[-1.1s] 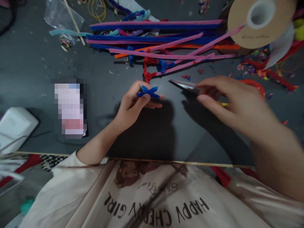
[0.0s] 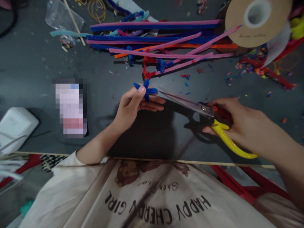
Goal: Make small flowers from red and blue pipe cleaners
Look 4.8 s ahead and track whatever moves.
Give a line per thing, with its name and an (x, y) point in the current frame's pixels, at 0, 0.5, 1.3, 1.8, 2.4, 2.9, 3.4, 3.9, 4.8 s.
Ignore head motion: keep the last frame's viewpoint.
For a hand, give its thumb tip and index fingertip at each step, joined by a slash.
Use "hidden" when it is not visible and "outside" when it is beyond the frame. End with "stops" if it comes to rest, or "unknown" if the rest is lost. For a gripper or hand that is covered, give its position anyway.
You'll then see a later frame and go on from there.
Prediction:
blue pipe cleaner flower: (146, 91) (147, 94) (145, 93) (145, 93) (146, 92) (150, 95) (151, 97) (151, 96) (145, 90)
red and yellow handled scissors: (213, 115) (209, 117) (207, 116) (207, 116) (214, 113) (214, 119) (209, 117) (208, 117) (215, 114)
left hand: (144, 86)/(155, 94) (158, 98)/(155, 100) (155, 97)/(154, 99) (155, 97)/(155, 99) (157, 95)/(157, 98) (153, 91)/(160, 99) (154, 93)/(160, 101) (154, 91)/(160, 101) (135, 79)/(157, 89)
right hand: (205, 131)/(207, 107) (204, 134)/(205, 115) (200, 133)/(203, 116) (198, 133)/(202, 115) (207, 131)/(209, 113) (206, 134)/(209, 118) (204, 133)/(205, 116) (201, 134)/(205, 114) (206, 130)/(213, 110)

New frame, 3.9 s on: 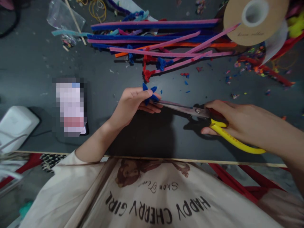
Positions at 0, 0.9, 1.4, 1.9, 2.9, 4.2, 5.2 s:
blue pipe cleaner flower: (151, 94) (145, 87) (144, 85) (145, 84) (152, 88) (160, 93) (159, 91)
red and yellow handled scissors: (208, 115) (214, 111) (208, 106) (213, 94) (217, 91) stops
left hand: (154, 89)/(160, 99) (135, 76)/(157, 87) (134, 77)/(154, 81) (143, 82)/(153, 82) (150, 86)/(158, 85) (157, 97)/(157, 87) (152, 91)/(149, 99)
right hand: (201, 131)/(205, 112) (206, 127)/(213, 108) (200, 117)/(210, 101) (212, 107)/(215, 89) (168, 89)/(164, 90) (155, 97)/(163, 97) (158, 92)/(158, 91)

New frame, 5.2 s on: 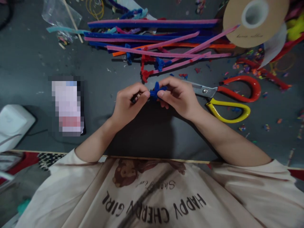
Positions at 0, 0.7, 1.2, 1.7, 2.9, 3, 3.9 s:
blue pipe cleaner flower: (156, 92) (156, 93) (152, 92) (150, 93) (152, 97) (151, 96) (153, 93)
left hand: (150, 92)/(146, 100) (147, 94)/(145, 105) (142, 85)/(141, 96) (152, 93)/(153, 98) (155, 98)/(152, 103) (153, 96)/(152, 100) (152, 94)/(153, 91)
right hand: (155, 93)/(156, 92) (156, 95)/(157, 96) (159, 92)/(162, 97) (158, 93)/(159, 96) (157, 92)/(159, 99) (158, 90)/(160, 98) (157, 93)/(158, 93)

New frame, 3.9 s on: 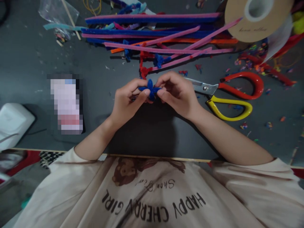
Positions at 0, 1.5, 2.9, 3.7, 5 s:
left hand: (150, 91)/(152, 88) (148, 90)/(150, 79) (153, 97)/(153, 95) (150, 92)/(150, 90) (142, 86)/(153, 82)
right hand: (156, 91)/(157, 90) (160, 82)/(162, 90) (158, 87)/(151, 82) (156, 89)/(156, 94) (156, 88)/(156, 92)

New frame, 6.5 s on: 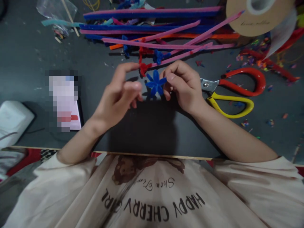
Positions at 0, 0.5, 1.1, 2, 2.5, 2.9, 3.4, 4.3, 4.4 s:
blue pipe cleaner flower: (155, 84) (161, 84) (154, 78) (155, 82) (151, 77) (152, 78) (151, 78) (154, 81) (154, 81)
left hand: (136, 84)/(141, 67) (160, 81)/(160, 82) (154, 77)/(151, 76) (157, 83)/(154, 85) (154, 79)/(152, 78) (155, 78)/(150, 75) (153, 79)/(149, 76) (155, 79)/(155, 83) (155, 79)/(154, 82)
right hand: (166, 74)/(164, 81) (167, 69)/(169, 78) (156, 79)/(161, 81) (159, 75)/(165, 84) (161, 73)/(164, 81) (158, 80)/(158, 76) (159, 74)/(164, 76) (156, 83)/(160, 88) (156, 83)/(160, 88)

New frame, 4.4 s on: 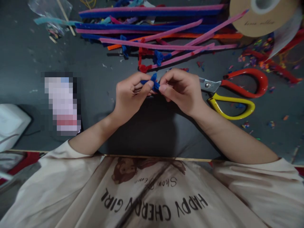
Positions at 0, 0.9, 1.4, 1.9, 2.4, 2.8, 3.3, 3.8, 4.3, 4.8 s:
blue pipe cleaner flower: (154, 84) (152, 86) (155, 81) (156, 76) (159, 81) (160, 81) (159, 80) (160, 75) (155, 78) (152, 78)
left hand: (155, 81)/(154, 84) (152, 83)/(153, 88) (152, 82)/(153, 73) (152, 80)/(149, 90) (159, 89)/(152, 97) (154, 85)/(152, 96) (155, 90)/(150, 101) (155, 86)/(154, 78) (157, 84)/(151, 78) (153, 80)/(152, 81)
right hand: (156, 86)/(161, 90) (155, 92)/(159, 95) (159, 82)/(165, 86) (164, 79)/(166, 85) (159, 80)/(163, 91) (161, 80)/(163, 88) (159, 86)/(162, 91) (158, 86)/(162, 91) (156, 87)/(160, 90) (156, 85)/(158, 89)

